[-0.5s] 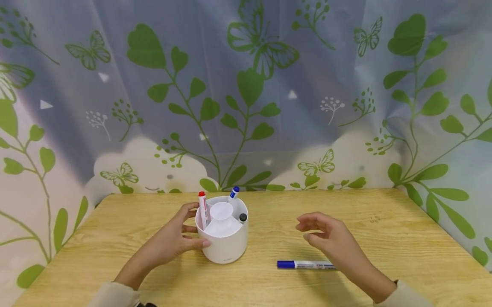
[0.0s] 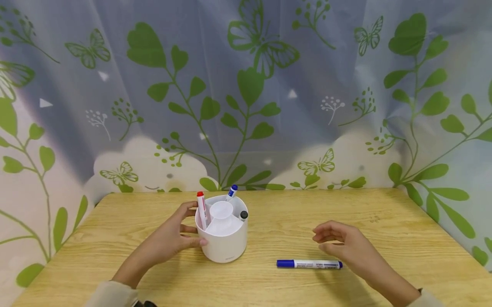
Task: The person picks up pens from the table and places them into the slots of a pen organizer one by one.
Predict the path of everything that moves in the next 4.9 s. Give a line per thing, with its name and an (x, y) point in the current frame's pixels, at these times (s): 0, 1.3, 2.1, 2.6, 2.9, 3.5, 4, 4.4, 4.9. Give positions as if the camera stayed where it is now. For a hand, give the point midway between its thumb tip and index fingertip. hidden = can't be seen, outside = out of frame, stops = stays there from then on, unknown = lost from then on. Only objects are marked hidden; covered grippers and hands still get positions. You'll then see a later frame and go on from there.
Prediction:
white marker with blue cap: (309, 264) (309, 264) (306, 264) (305, 254) (303, 249) (303, 244) (300, 239) (297, 235) (287, 222)
right hand: (311, 235) (315, 254) (314, 262) (310, 247) (307, 240) (306, 233) (305, 227) (303, 223) (297, 212)

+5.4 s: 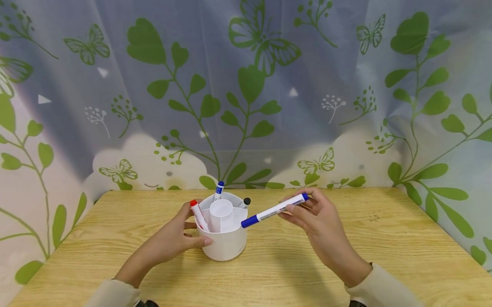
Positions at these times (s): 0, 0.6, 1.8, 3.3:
white marker with blue cap: (274, 210) (257, 209) (240, 218) (232, 225)
right hand: (285, 198) (264, 196) (237, 205) (230, 220)

